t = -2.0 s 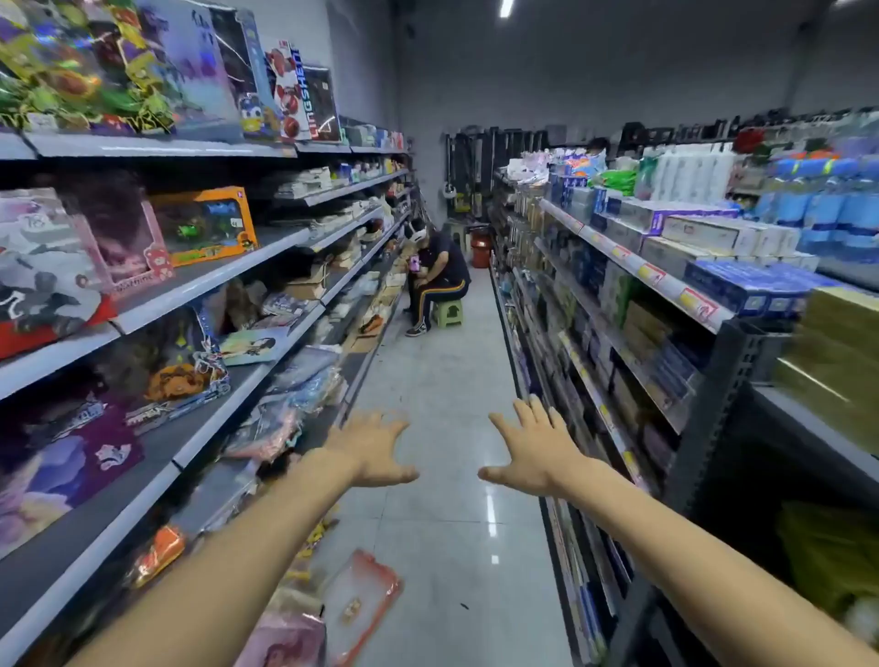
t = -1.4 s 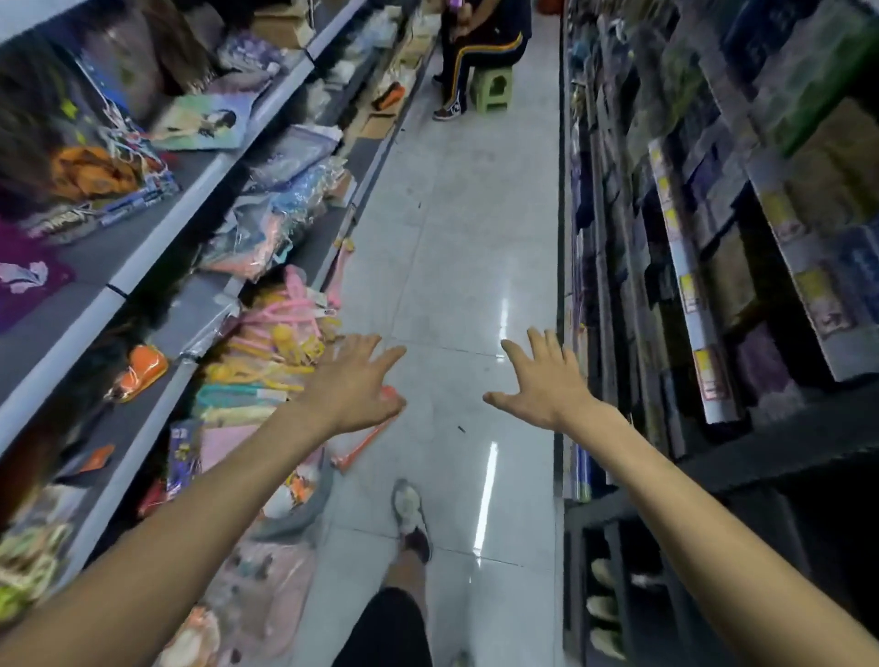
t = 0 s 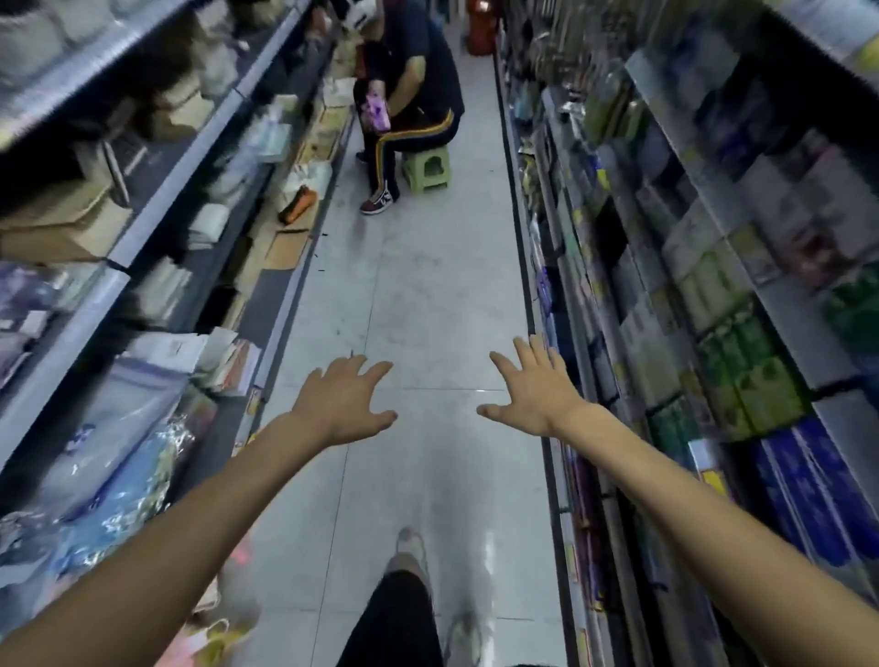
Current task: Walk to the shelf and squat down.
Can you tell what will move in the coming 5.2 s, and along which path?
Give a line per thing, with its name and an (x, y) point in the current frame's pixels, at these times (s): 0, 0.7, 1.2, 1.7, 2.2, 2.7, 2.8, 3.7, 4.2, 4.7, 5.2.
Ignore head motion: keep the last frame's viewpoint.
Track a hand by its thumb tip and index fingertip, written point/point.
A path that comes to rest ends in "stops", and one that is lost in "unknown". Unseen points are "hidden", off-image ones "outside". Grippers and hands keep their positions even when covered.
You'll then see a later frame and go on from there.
left hand: (395, 411)/(387, 358) (425, 173)/(421, 150) (447, 105)/(443, 93) (439, 62)/(435, 54) (448, 25)/(447, 20) outside outside outside outside outside outside
right hand: (479, 404)/(496, 348) (475, 180)/(489, 156) (484, 111)/(494, 98) (468, 67)/(475, 59) (469, 33)/(478, 29) outside outside outside outside outside outside

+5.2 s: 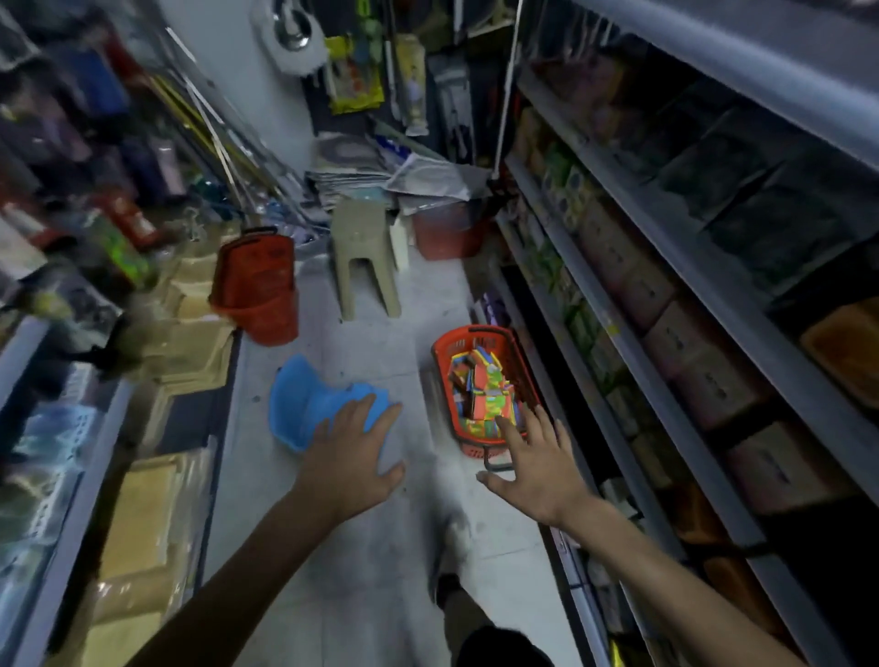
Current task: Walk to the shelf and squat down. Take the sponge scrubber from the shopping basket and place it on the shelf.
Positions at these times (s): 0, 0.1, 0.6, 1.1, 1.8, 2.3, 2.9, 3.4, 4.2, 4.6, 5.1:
multicolor sponge scrubber pack: hidden hidden hidden (487, 381) (487, 381) (487, 381) (487, 381) (487, 381) (486, 380) (483, 366) (487, 334)
multicolor sponge scrubber pack: hidden hidden hidden (490, 397) (490, 397) (490, 397) (490, 397) (490, 398) (495, 391) (500, 388) (509, 369)
left hand: (406, 467)/(396, 412) (416, 417)/(408, 379) (455, 270)/(462, 253) (485, 238)/(513, 233) (471, 318)/(490, 319) (475, 378)/(502, 374) (464, 380)/(491, 371) (469, 376)/(495, 362) (470, 385)/(497, 377) (469, 375)/(492, 357) (485, 330)/(494, 328)
right hand: (481, 469)/(501, 414) (486, 419)/(507, 376) (502, 286)/(522, 276) (503, 265)/(534, 273) (476, 336)/(500, 348) (476, 380)/(506, 384) (463, 397)/(498, 390) (469, 396)/(500, 388) (478, 379)/(503, 371) (481, 389)/(502, 374) (494, 372)/(510, 354)

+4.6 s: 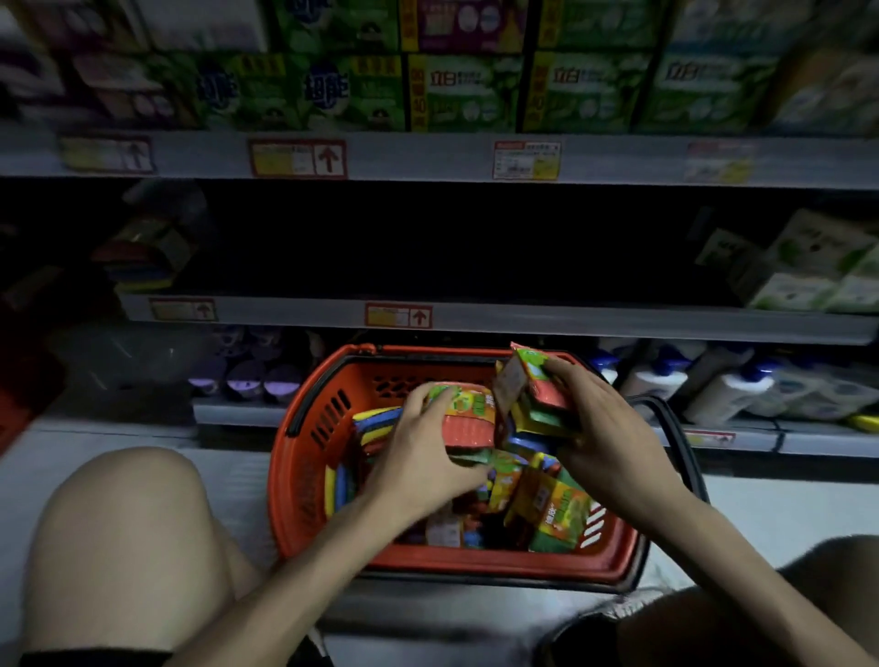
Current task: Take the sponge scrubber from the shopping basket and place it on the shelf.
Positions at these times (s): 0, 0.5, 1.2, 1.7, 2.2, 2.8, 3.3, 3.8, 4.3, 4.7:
multicolor sponge scrubber pack: (460, 419) (396, 360) (406, 322) (361, 319) (271, 312) (208, 277) (176, 261) (184, 238) (178, 247) (178, 247)
multicolor sponge scrubber pack: (536, 399) (490, 359) (481, 318) (482, 306) (393, 372) (252, 414) (196, 371) (223, 352) stops
left hand: (493, 464)/(454, 380) (404, 344)/(394, 326) (403, 333)/(381, 298) (346, 328)/(349, 307) (259, 327)/(247, 302) (163, 285)/(173, 291) (139, 269)/(151, 279) (133, 248)/(139, 250) (150, 268)/(140, 263) (127, 293)/(113, 280)
right hand: (554, 442)/(548, 361) (512, 389)/(497, 318) (485, 325)/(523, 286) (466, 318)/(513, 286) (368, 340)/(391, 288) (207, 364)/(197, 306) (159, 329)/(138, 281) (174, 307)/(191, 265) (184, 315)/(177, 283) (176, 307)/(192, 264)

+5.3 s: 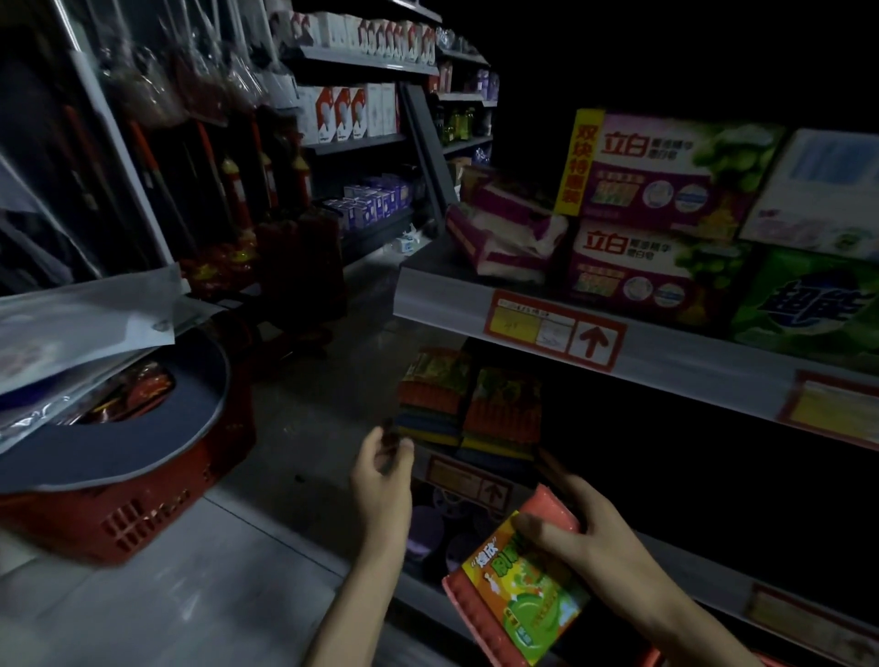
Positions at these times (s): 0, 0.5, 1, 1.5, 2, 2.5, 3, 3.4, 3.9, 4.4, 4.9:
multicolor sponge scrubber pack: (519, 580) (527, 574) (534, 574) (528, 577) (512, 574) (532, 575) (615, 521) (621, 541) (625, 479) (592, 438) (578, 439)
left hand: (402, 442)/(385, 428) (395, 439)/(389, 428) (389, 438)/(394, 436) (379, 439)/(378, 430) (424, 452)/(434, 440) (463, 477)/(476, 473) (650, 636)/(585, 553) (606, 556)/(579, 498) (603, 548)/(607, 468) (571, 513)/(550, 456) (565, 491)/(541, 447)
right hand: (515, 516)/(531, 451) (515, 513)/(528, 452) (528, 511)/(530, 460) (515, 513)/(528, 466) (516, 512)/(526, 457) (544, 519)/(562, 457) (704, 523)/(681, 508) (717, 616)/(710, 587) (658, 550)/(664, 540) (626, 502)/(633, 484) (617, 512)/(626, 461)

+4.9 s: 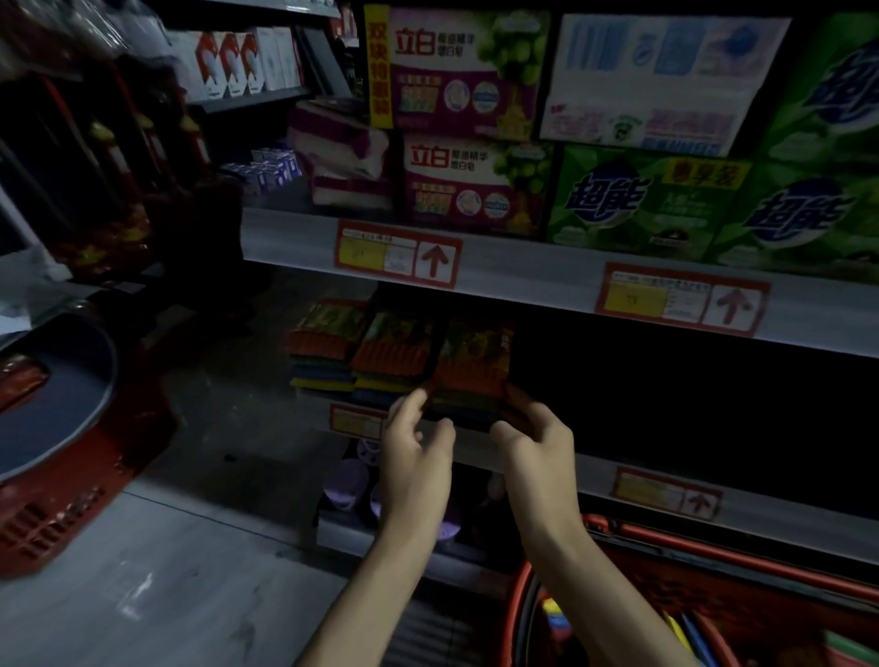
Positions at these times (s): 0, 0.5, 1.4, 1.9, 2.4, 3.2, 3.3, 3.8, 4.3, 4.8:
multicolor sponge scrubber pack: hidden hidden hidden (708, 662) (708, 662) (708, 662) (708, 662) (708, 662) (708, 662) (687, 642)
left hand: (445, 413)/(425, 378) (435, 410)/(421, 372) (518, 505)/(519, 458) outside/(744, 663) outside/(728, 614) outside outside outside outside outside
right hand: (487, 423)/(502, 379) (488, 428)/(494, 385) (597, 524)/(599, 457) outside outside outside outside outside outside outside

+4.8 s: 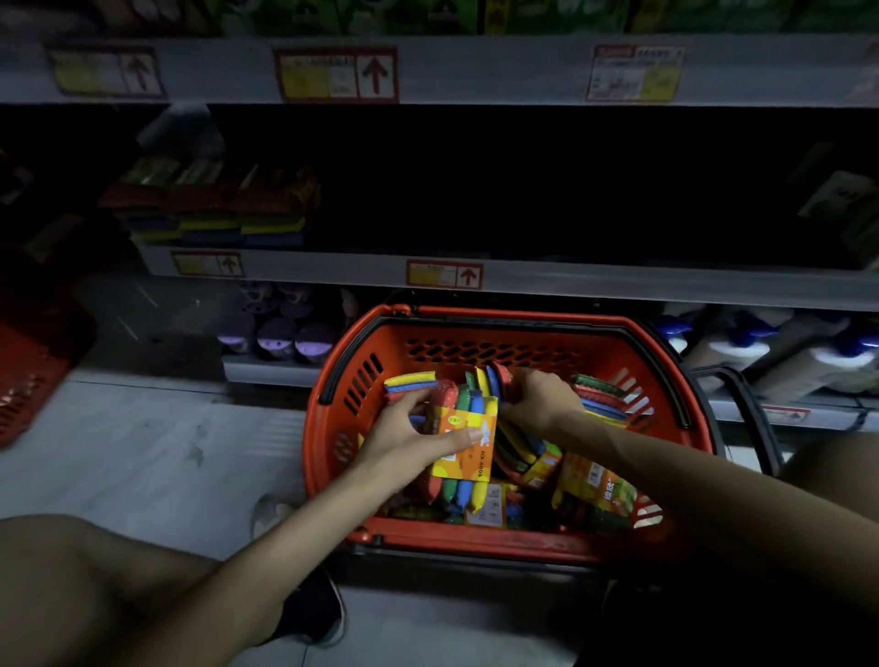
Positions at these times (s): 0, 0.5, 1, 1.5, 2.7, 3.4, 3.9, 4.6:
multicolor sponge scrubber pack: (460, 444) (441, 417) (448, 367) (459, 357) (465, 306) (390, 255) (372, 235) (341, 191)
multicolor sponge scrubber pack: (492, 385) (491, 370) (579, 323) (514, 437) (562, 418) (460, 424) (408, 359) (377, 344)
left hand: (484, 435)/(444, 391) (457, 402)/(433, 363) (473, 424)/(449, 328) (486, 413)/(449, 313) (442, 365)/(413, 269) (398, 294)/(345, 259) (337, 281)/(330, 251) (311, 242)/(295, 212)
right hand: (493, 406)/(513, 399) (508, 378)/(516, 384) (610, 292)/(617, 314) (524, 455)/(531, 407) (532, 352)/(508, 289) (402, 337)/(406, 269) (358, 299)/(390, 230) (304, 268)/(359, 203)

